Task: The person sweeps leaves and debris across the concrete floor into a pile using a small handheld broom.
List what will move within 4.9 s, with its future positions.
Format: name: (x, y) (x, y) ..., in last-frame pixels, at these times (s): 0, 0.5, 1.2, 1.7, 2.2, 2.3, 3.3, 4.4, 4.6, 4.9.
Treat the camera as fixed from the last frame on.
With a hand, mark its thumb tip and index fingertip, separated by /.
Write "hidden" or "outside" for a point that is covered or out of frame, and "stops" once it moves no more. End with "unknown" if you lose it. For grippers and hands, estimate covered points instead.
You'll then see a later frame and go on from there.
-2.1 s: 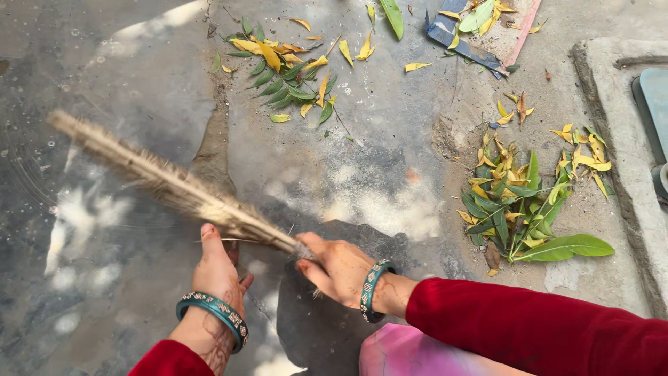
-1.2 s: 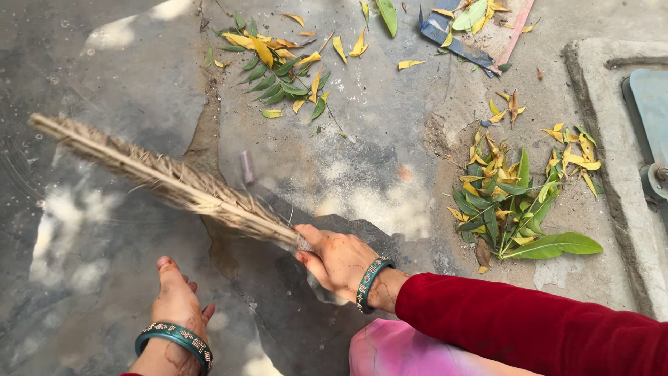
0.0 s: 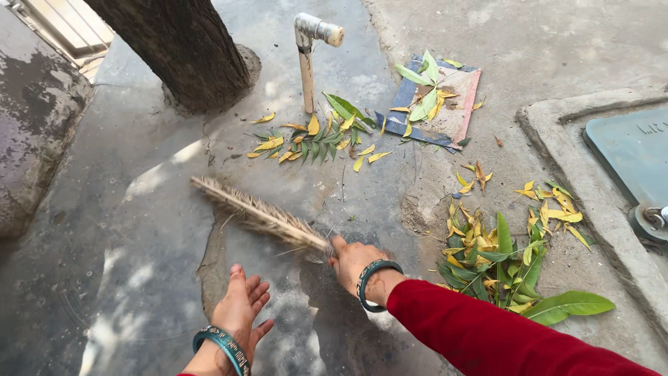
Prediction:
dried palm-frond hand broom: (265, 217) (189, 199) (144, 120) (145, 123) (162, 142) (176, 140) (199, 112) (219, 91) (264, 108) (253, 128)
cluster of small green and yellow leaves: (318, 138) (318, 138) (318, 138) (318, 138) (318, 138) (318, 138) (318, 138) (318, 138) (312, 132) (301, 128)
left hand: (234, 268)/(257, 280) (222, 226)/(246, 244) (159, 159)/(166, 160) (151, 166)/(146, 170) (176, 197)/(161, 189) (188, 202)/(174, 193) (161, 168)/(159, 151) (198, 135)/(199, 133) (235, 148)/(233, 134) (247, 185)/(231, 172)
right hand: (333, 258)/(339, 254) (248, 242)/(254, 231) (153, 174)/(151, 155) (156, 173)/(156, 173) (169, 171)/(172, 171) (165, 171)/(168, 170) (196, 162)/(201, 167) (220, 166)/(222, 171) (218, 166)/(219, 170) (224, 170)/(225, 174)

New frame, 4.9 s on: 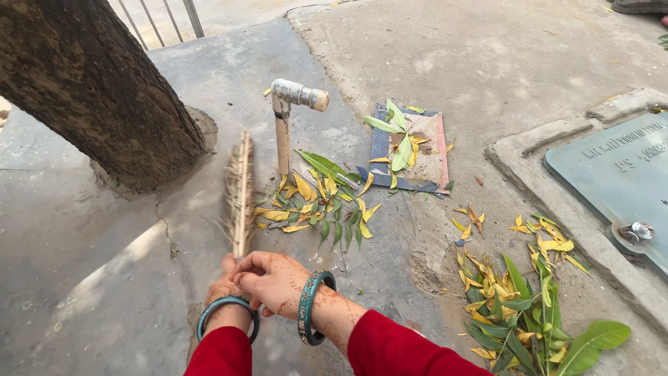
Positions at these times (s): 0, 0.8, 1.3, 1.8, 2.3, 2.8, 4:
dried palm-frond hand broom: (240, 198) (185, 192) (221, 192) (274, 209) (220, 226) (255, 237) (330, 186)
cluster of small green and yellow leaves: (322, 203) (322, 203) (322, 203) (339, 206) (356, 220) (356, 220) (381, 168)
left hand: (247, 271)/(220, 257) (175, 264)/(165, 252) (230, 256)/(214, 244) (268, 278)/(268, 272) (229, 293)/(270, 276) (238, 318)/(258, 311) (310, 269)/(327, 266)
right hand: (240, 276)/(237, 277) (267, 277)/(264, 279) (270, 278)/(264, 282) (265, 278)/(262, 281) (291, 287)/(309, 283) (326, 308)/(346, 295) (356, 235)/(360, 251)

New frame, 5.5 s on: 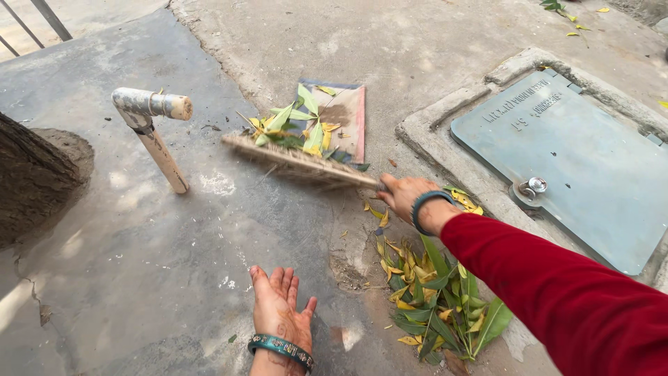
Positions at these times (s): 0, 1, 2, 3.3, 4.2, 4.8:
dried palm-frond hand broom: (303, 165) (281, 180) (386, 363) (385, 253) outside (497, 355)
cluster of small green and yellow leaves: (284, 134) (358, 78) hidden hidden hidden hidden
left hand: (249, 267)/(278, 270) (274, 255)/(291, 262) outside (406, 356)/(393, 362) outside outside
right hand: (378, 194)/(389, 192) (351, 227)/(367, 233) outside (472, 311)/(482, 304) outside outside

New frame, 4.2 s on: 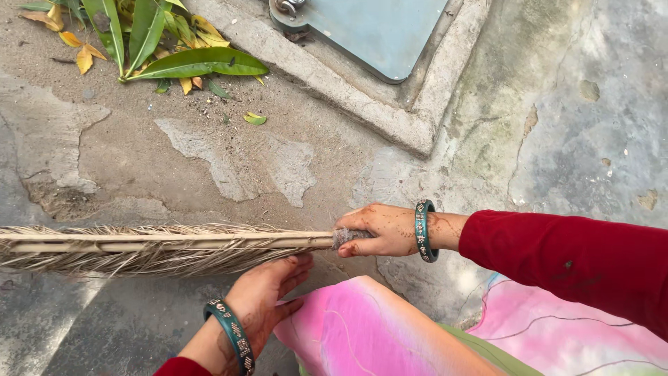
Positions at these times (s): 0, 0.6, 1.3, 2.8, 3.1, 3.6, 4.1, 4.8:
dried palm-frond hand broom: (162, 248) (224, 189) (258, 165) (317, 123) (261, 137) (237, 135) (221, 140) (172, 107)
left hand: (294, 259)/(309, 259) (323, 237)/(328, 232) (334, 211)/(345, 212) (223, 228)/(214, 209) (177, 233)/(165, 218) (152, 237)/(138, 234) (140, 239)/(125, 248) (92, 212)/(79, 217)
right hand: (344, 255)/(344, 245) (357, 208)/(362, 189) (391, 182)/(405, 170) (229, 237)/(245, 227) (227, 221)/(237, 217) (211, 231)/(223, 226) (202, 246)/(214, 241) (185, 247)/(201, 240)

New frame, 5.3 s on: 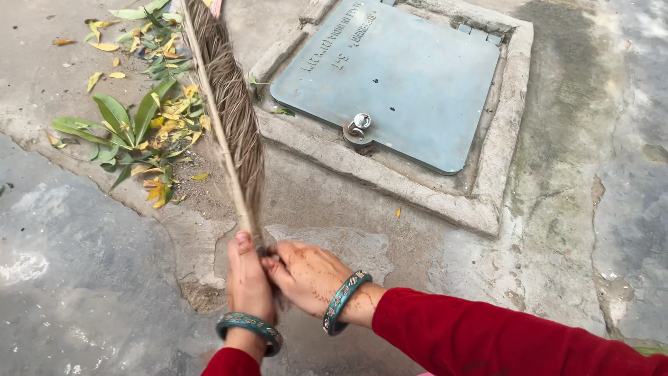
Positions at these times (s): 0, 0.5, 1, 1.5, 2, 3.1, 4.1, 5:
dried palm-frond hand broom: (230, 120) (278, 159) (351, 161) (282, 145) (185, 107) (254, 70) (267, 178) (112, 104)
pile of large green and small yellow leaves: (138, 134) (138, 134) (126, 118) (115, 104) (105, 91) (98, 111) (98, 111) (69, 105)
left hand: (239, 229)/(261, 237) (313, 222)/(339, 235) (352, 219)/(369, 241) (298, 204)/(314, 214) (242, 210)/(277, 212) (211, 127)/(220, 151) (210, 184)/(235, 195) (103, 186)/(144, 188)
right hand: (262, 265)/(278, 262) (358, 246)/(360, 224) (441, 261)/(443, 237) (342, 209)/(347, 195) (240, 166)/(257, 170) (272, 141)/(281, 150) (341, 237)/(356, 233) (157, 172)/(169, 183)

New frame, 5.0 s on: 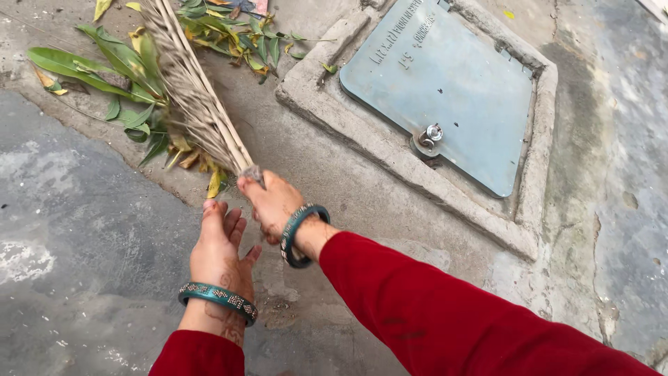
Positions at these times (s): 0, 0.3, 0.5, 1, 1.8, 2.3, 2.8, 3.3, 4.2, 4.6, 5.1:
dried palm-frond hand broom: (196, 94) (165, 116) (268, 159) (272, 230) (232, 245) (143, 187) (171, 149) (164, 172) (182, 144) (192, 111) (219, 62)
pile of large green and small yellow leaves: (136, 89) (100, 78) stops
left hand: (198, 202)/(223, 201) (223, 198)/(226, 192) (234, 277)/(223, 259) (205, 340)/(190, 331) (144, 353)/(126, 368) (80, 311)/(58, 336) (101, 266)/(81, 282) (116, 278)/(99, 297) (115, 238)/(91, 250) (101, 192)/(75, 208) (186, 148)/(161, 160)
right hand: (246, 183)/(252, 195) (221, 250)/(238, 205) (242, 329)/(256, 299) (226, 361)/(236, 344) (230, 359)/(241, 345) (237, 350)/(244, 343) (244, 351)/(256, 343) (228, 334)/(239, 322) (220, 242)/(225, 231) (246, 211)/(251, 205) (263, 196)/(260, 195)

